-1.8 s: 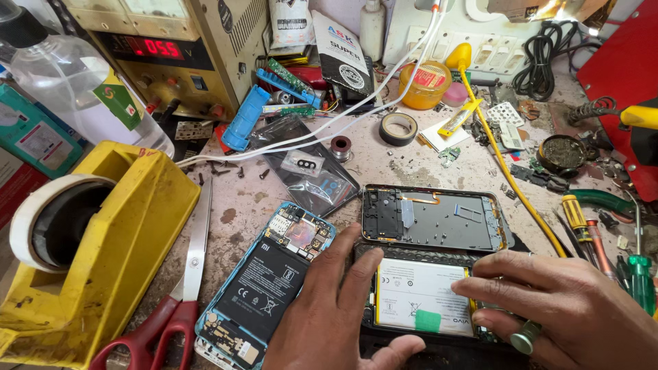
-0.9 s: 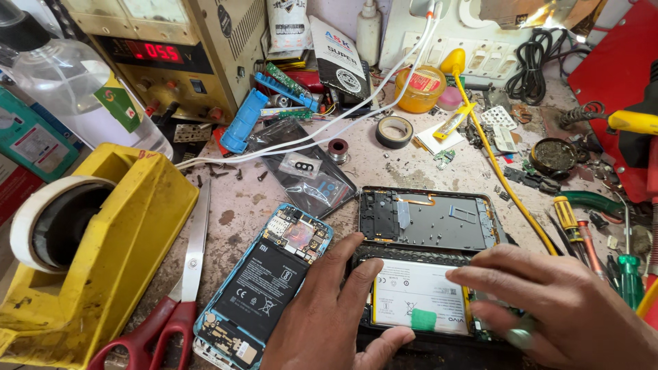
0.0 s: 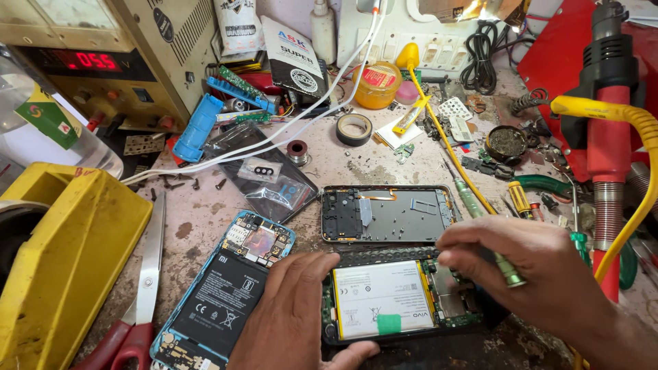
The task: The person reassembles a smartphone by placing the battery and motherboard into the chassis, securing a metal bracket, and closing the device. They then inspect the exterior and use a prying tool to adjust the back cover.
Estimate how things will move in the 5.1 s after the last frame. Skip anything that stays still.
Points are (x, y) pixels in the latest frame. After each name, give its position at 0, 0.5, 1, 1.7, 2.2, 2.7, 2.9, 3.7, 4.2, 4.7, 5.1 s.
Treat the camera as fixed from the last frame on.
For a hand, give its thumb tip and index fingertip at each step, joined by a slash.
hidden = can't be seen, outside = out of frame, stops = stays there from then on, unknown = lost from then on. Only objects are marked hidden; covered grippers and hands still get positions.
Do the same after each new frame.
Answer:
opened Vivo smartphone with white battery: (401, 298) (397, 302) (409, 279) (423, 238) (417, 254) (411, 237) (406, 234) (411, 235) (427, 253) (397, 272) (420, 248)
light green precision screwdriver: (479, 216) (449, 246) (455, 223) (464, 223) (463, 228) (512, 207) (504, 209) (514, 213) (500, 170) (502, 185) (485, 225)
left hand: (371, 348)/(331, 256) (374, 355)/(324, 254) (358, 333)/(302, 238) (376, 270)/(340, 195) (353, 253)/(353, 226) (338, 245)/(338, 221) (342, 249)/(340, 223) (341, 256)/(337, 219) (347, 294)/(351, 277) (429, 344)/(422, 330) (425, 339)/(448, 333)
right hand: (446, 261)/(448, 241) (447, 357)/(448, 274) (447, 319)/(457, 260) (479, 267)/(456, 235) (513, 247)/(455, 238) (467, 244)/(448, 226) (465, 233)/(451, 210) (466, 238)/(460, 217) (470, 239)/(478, 216) (467, 216)/(475, 205) (444, 259)/(481, 243)

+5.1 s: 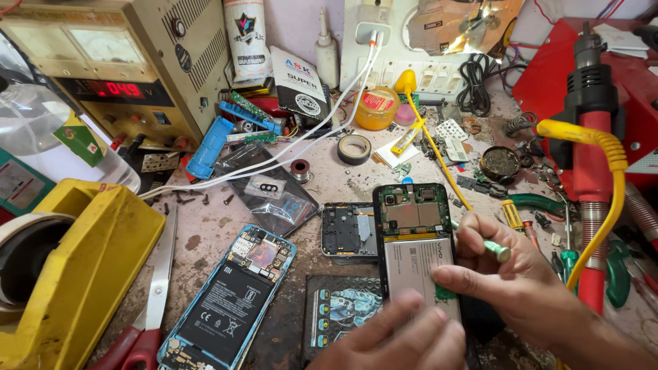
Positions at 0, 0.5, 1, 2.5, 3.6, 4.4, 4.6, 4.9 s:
opened Vivo smartphone with white battery: (419, 265) (414, 293) (413, 297) (398, 287) (405, 314) stops
light green precision screwdriver: (483, 243) (453, 243) (465, 238) (451, 244) (470, 220) (535, 188) (529, 188) (515, 195)
gray phone midframe with orange flex cable: (360, 228) (360, 228) (360, 228) (360, 228) (360, 228) (395, 221) (395, 224) (397, 233)
black and silver motherboard cover bracket: (342, 229) (342, 229) (342, 229) (342, 229) (342, 229) (341, 217) (347, 215) (345, 220)
left hand: (423, 356)/(445, 349) (391, 283)/(360, 223) (387, 294)/(367, 227) (376, 281)/(347, 238) (321, 281)/(303, 219) (324, 233)/(331, 210) (334, 236)/(329, 214) (336, 231)/(334, 212)
right hand: (443, 276)/(480, 261) (433, 286)/(460, 270) (440, 289)/(465, 266) (418, 345)/(440, 284) (448, 266)/(450, 251) (490, 228)/(528, 218) (488, 223)/(521, 214) (475, 224)/(504, 220)

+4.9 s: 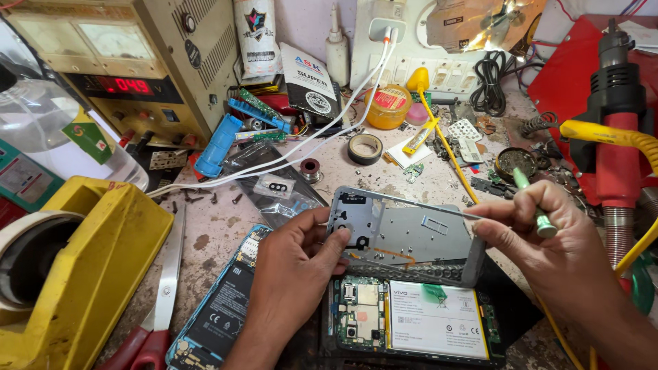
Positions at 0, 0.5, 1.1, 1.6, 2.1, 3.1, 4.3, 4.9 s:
light green precision screwdriver: (529, 197) (522, 201) (502, 219) (492, 231) (498, 235) (495, 236) (456, 312) (457, 314)
gray phone midframe with orange flex cable: (406, 234) (410, 223) (411, 281) (408, 310) (420, 310) (415, 319) stops
black and silver motherboard cover bracket: (355, 221) (353, 226) (337, 224) stops
left hand: (345, 232)/(343, 212) (316, 204)/(333, 204) (332, 323)/(330, 291) (366, 365)/(350, 331) (368, 368)/(370, 344) outside/(386, 348) (401, 354)/(400, 351) outside/(391, 357)
right hand: (487, 227)/(518, 223) (491, 216)/(517, 215) (481, 247)/(509, 243) (474, 265)/(504, 258) (478, 269)/(501, 258) (479, 276)/(507, 263) outside/(480, 361) outside/(482, 354)

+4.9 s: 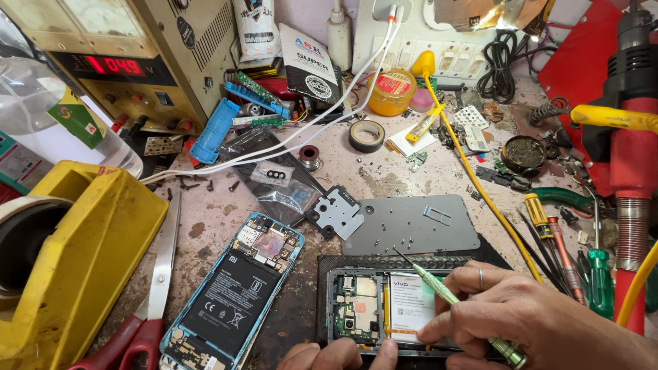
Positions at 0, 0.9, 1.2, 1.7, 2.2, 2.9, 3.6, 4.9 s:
left hand: (384, 361)/(389, 347) outside/(385, 356) (372, 355)/(362, 342) (379, 362)/(356, 349) (386, 341)/(385, 330) (343, 321)/(322, 264) (356, 338)/(338, 277) (380, 352)/(382, 336)
right hand: (452, 365)/(482, 346) (457, 369)/(493, 347) outside/(476, 351) (457, 366)/(489, 348) outside/(441, 349) (454, 366)/(468, 350) (451, 361)/(471, 350) (450, 363)/(433, 342)

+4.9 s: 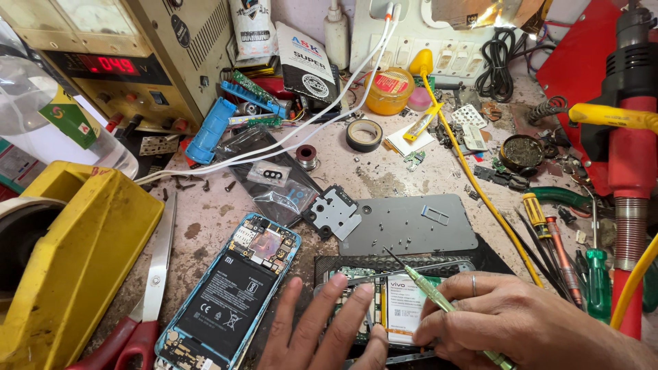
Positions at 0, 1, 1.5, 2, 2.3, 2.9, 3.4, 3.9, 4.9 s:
light green precision screwdriver: (446, 306) (426, 299) (423, 306) (458, 292) (482, 296) (474, 328) (475, 334) (525, 243) (489, 248)
gray phone midframe with orange flex cable: (406, 313) (402, 314) (404, 312) (409, 312) (410, 312) (408, 311) (408, 311) (413, 310) (420, 311)
left hand: (378, 353)/(380, 336) (380, 349)/(382, 323) (368, 345)/(368, 327) (373, 364)/(369, 335) (363, 356)/(365, 333) (369, 357)/(367, 334) (370, 358)/(368, 333) (363, 356)/(369, 327) (363, 346)/(363, 319)
right hand: (447, 364)/(430, 343) (445, 356)/(395, 325) (438, 369)/(456, 358) (457, 361)/(451, 342) (503, 313)/(456, 286) (453, 346)/(448, 328) (451, 349)/(444, 333) (504, 256)/(483, 242) (463, 283)/(477, 275)

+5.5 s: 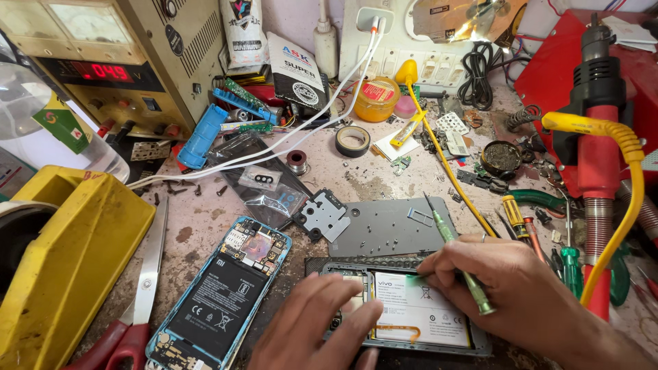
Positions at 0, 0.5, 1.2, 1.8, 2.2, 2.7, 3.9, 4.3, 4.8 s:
light green precision screwdriver: (458, 257) (455, 242) (526, 204) (469, 217) (459, 211) (461, 213) (469, 229) stops
red-handled scissors: (141, 303) (141, 303) (141, 303) (141, 303) (141, 303) (158, 304) (376, 261) (426, 259) (583, 300)
left hand: (370, 349)/(374, 306) (403, 285)/(401, 274) (412, 287)/(406, 279) (416, 271)/(408, 265) (407, 255)/(407, 246) (197, 335)/(147, 295) (392, 261)/(377, 224) (453, 265)/(440, 243) (411, 283)/(413, 273)
right hand: (438, 289)/(445, 278) (427, 277)/(443, 265) (493, 206)/(479, 198) (458, 236)/(481, 220) (459, 224)/(471, 212) (469, 226)/(472, 212) (436, 322)/(421, 296) (491, 329)/(472, 249) (603, 322)/(608, 275)

